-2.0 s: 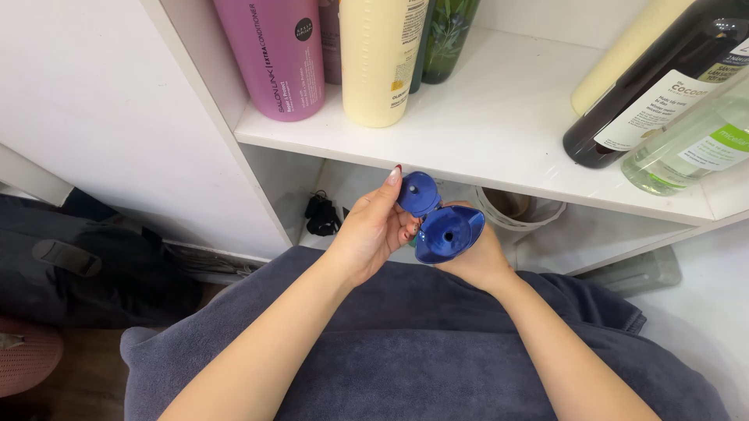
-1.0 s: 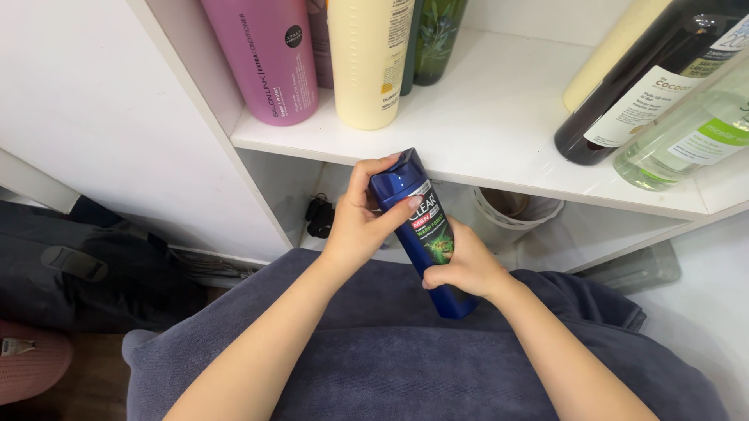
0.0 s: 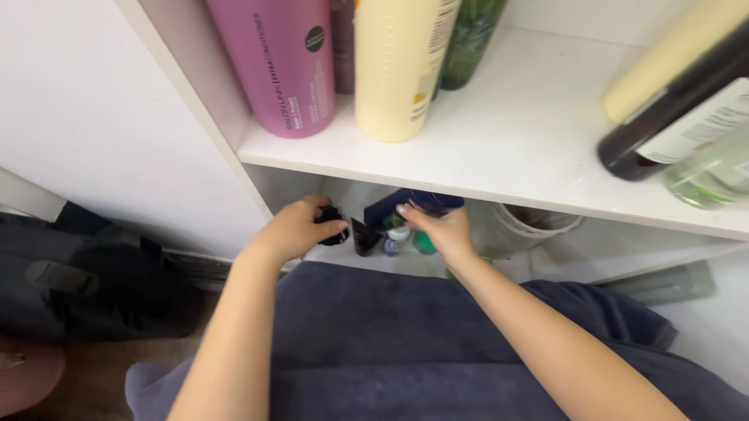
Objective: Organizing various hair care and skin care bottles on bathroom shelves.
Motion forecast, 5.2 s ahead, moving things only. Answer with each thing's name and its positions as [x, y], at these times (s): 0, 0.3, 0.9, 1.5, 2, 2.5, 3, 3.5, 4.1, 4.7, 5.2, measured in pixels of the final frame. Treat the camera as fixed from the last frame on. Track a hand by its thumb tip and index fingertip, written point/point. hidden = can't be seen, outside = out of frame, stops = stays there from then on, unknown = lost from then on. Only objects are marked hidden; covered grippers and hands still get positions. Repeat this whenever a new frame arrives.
blue Clear shampoo bottle: [407, 208] [367, 197] [363, 202] [365, 220] stops
cream pump bottle with orange collar: [401, 61] [401, 61] [401, 61] [401, 61] outside [464, 106] [449, 311] [455, 337] [488, 318] [625, 123] [667, 18]
left hand: [344, 228]/[322, 206] [345, 218]/[332, 204] [341, 217]/[329, 205] [355, 207]/[356, 209] [346, 170]/[362, 159] [376, 174]/[373, 120] [434, 264]/[437, 232] [398, 237]/[449, 236] [449, 278]/[453, 220] [699, 194]/[585, 70] [666, 102]/outside
right hand: [399, 208]/[412, 200] [355, 188]/[388, 170] [350, 198]/[373, 184] [373, 220]/[368, 195] [330, 89]/[438, 24] [383, 259]/[435, 145] [495, 345]/[446, 332] [513, 338]/[412, 340] [537, 303]/[440, 301] [681, 179]/[610, 149] outside

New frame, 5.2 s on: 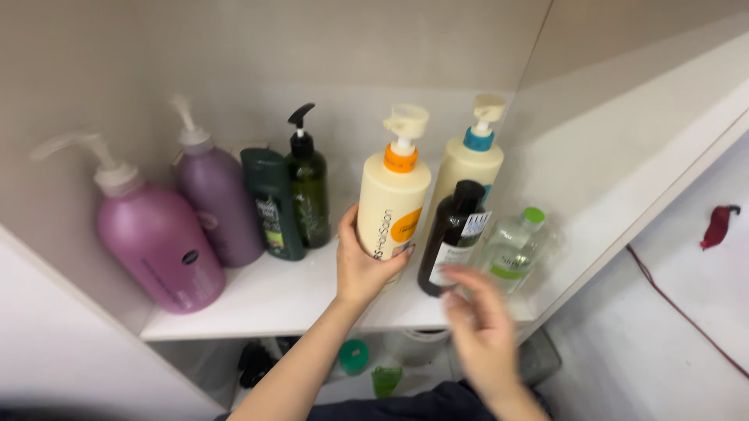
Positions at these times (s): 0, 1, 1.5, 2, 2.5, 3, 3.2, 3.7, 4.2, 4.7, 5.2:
cream pump bottle with orange collar: [391, 213] [399, 164] [415, 166] stops
dark brown bottle with white label: [452, 241] [452, 241] [453, 236] [408, 228] [367, 184] [356, 170] stops
dark green flat shampoo bottle: [274, 205] [274, 205] [274, 205] [274, 205] [274, 205] [282, 198] [282, 200] [304, 224] [300, 384] [313, 392] outside
left hand: [408, 252]/[356, 206] [419, 204]/[382, 167] [445, 257]/[421, 216] [420, 277]/[384, 231] [339, 261]/[331, 245] [281, 249]/[264, 233] [270, 244]/[268, 229] [283, 273]/[277, 252] [306, 390]/[307, 361] [273, 373]/[310, 357] [267, 382]/[277, 370]
right hand: [445, 304]/[446, 274] [458, 143]/[487, 114] [455, 200]/[453, 173] [387, 251]/[438, 174] [341, 218]/[376, 201] [343, 219]/[360, 191] [303, 243]/[304, 220] [298, 271]/[301, 252] [336, 418]/[326, 410] [341, 390]/[323, 405] [317, 410]/outside

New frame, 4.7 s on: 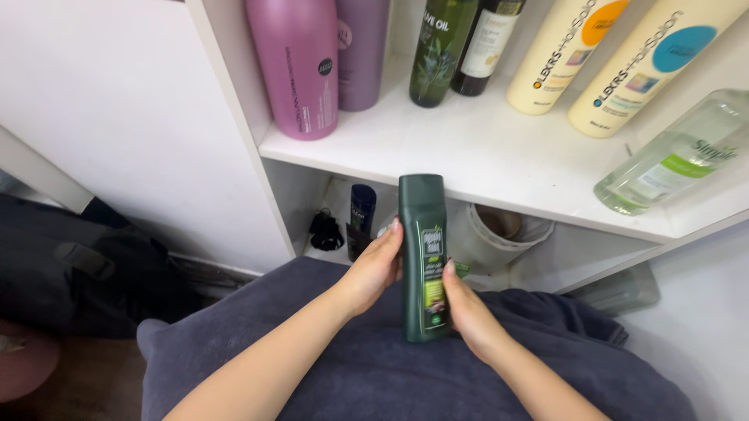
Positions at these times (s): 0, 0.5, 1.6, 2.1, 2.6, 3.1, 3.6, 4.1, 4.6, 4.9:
dark green flat shampoo bottle: [424, 257] [408, 283] [421, 306] [413, 257] [348, 214] [331, 211] [338, 210] [334, 215] [330, 228] [330, 228]
left hand: [398, 225]/[425, 226] [396, 229]/[397, 227] [363, 217]/[384, 233] [395, 194]/[368, 198] [347, 183]/[325, 164] [341, 208]/[335, 188] [339, 210]/[339, 189] [340, 223]/[328, 190] [516, 220]/[516, 210] [672, 194]/[631, 142]
right hand: [450, 264]/[419, 276] [433, 271]/[391, 275] [439, 261]/[394, 299] [437, 248]/[426, 250] [447, 245]/[436, 240] [449, 237]/[433, 237] [459, 233]/[436, 236] [466, 220]/[443, 223] [618, 210]/[618, 202] [655, 214]/[731, 204]

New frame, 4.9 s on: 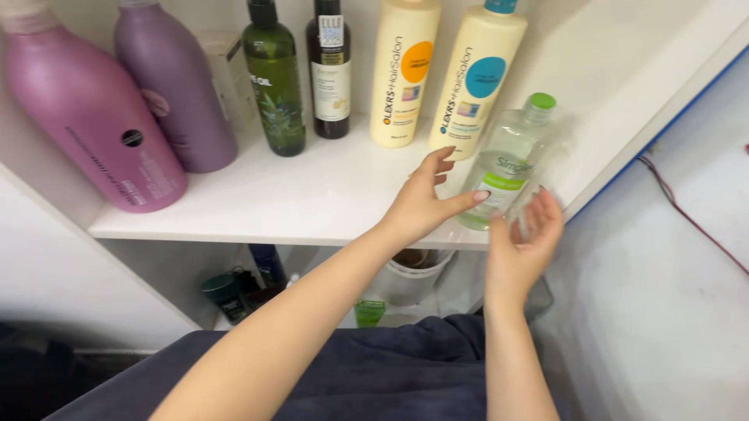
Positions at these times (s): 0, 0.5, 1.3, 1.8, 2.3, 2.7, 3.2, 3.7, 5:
clear Simple bottle with green cap: [506, 167] [450, 164] [286, 256] [284, 274] [280, 280] [311, 281] [330, 285] [332, 284] [318, 305]
pink conditioner pump bottle: [94, 119] [94, 119] [94, 119] [94, 119] [94, 119] [94, 119] [94, 119] [94, 119] [114, 118]
left hand: [484, 197]/[451, 150] [464, 198]/[451, 178] [266, 258]/[282, 230] [217, 231]/[269, 221] [266, 261]/[272, 241] [320, 294]/[311, 254] [334, 296]/[328, 268] [336, 295]/[329, 268] [56, 207]/[46, 181]
right hand: [488, 216]/[542, 194] [414, 222]/[479, 179] [280, 332]/[318, 243] [283, 336]/[310, 264] [277, 343]/[306, 270] [357, 297]/[371, 273] [371, 271]/[373, 269] [381, 256]/[378, 259] [63, 171]/[130, 109]

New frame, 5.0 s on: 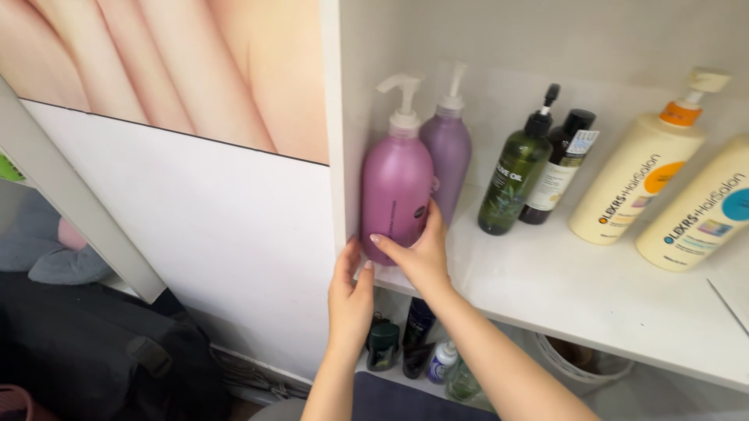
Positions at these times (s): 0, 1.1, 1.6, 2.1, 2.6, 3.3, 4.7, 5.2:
dark brown bottle with white label: [557, 170] [557, 170] [557, 170] [557, 170] [557, 170] [557, 170] [557, 170] [559, 191]
pink conditioner pump bottle: [396, 196] [690, 267] outside outside stops
green olive oil pump bottle: [514, 178] [514, 178] [514, 178] [518, 191] [515, 206] [398, 216] [406, 223] [406, 223]
purple pump bottle: [446, 161] [446, 161] [446, 161] [446, 161] [446, 161] [446, 161] [619, 254] [705, 257]
left hand: [368, 268]/[355, 242] [612, 351]/[594, 289] [706, 354]/[676, 292] [529, 240]/[480, 201] [504, 253]/[485, 220] [415, 268]/[374, 239] [529, 281]/[518, 243] [574, 248]/[527, 204]
right hand: [378, 241]/[425, 197] [618, 312]/[687, 273] [688, 324]/outside [511, 244]/[547, 214] [487, 241]/[523, 216] [383, 264]/[412, 226] [560, 284]/[656, 256] [563, 252]/[593, 232]

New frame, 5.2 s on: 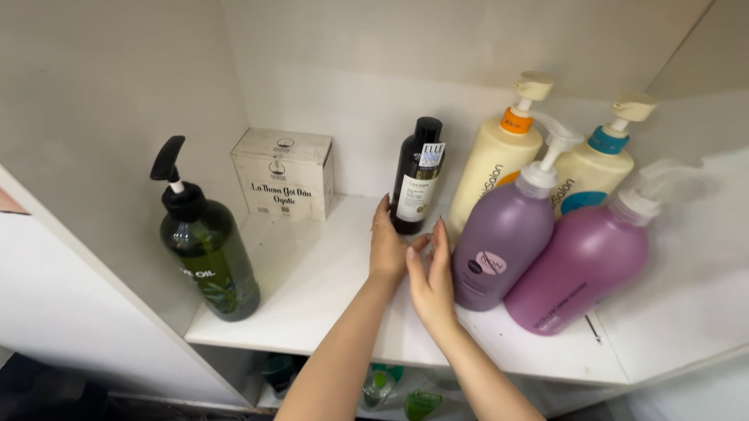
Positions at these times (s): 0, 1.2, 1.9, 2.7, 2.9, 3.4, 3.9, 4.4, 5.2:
cream pump bottle with orange collar: [491, 170] [491, 170] [491, 177] [353, 156] [353, 158] [360, 163] stops
dark brown bottle with white label: [417, 178] [270, 196] [264, 196] stops
purple pump bottle: [501, 243] [501, 243] [501, 243] [501, 243] [501, 243] [501, 243] [538, 249] [426, 186] [425, 175]
left hand: [430, 240]/[385, 197] [295, 260]/[263, 239] [440, 217]/[407, 195] [353, 208]/[328, 187] [349, 212]/[326, 192] [443, 306]/[423, 250] [521, 316]/[481, 238] [429, 243]/[387, 195] [553, 274]/[505, 218]
right hand: [411, 251]/[442, 223] [291, 256]/[309, 225] [440, 216]/[454, 197] [352, 207]/[379, 175] [350, 209]/[377, 178] [448, 311]/[463, 279] [529, 301]/[561, 262] [413, 229]/[445, 203] [592, 320]/[672, 324]

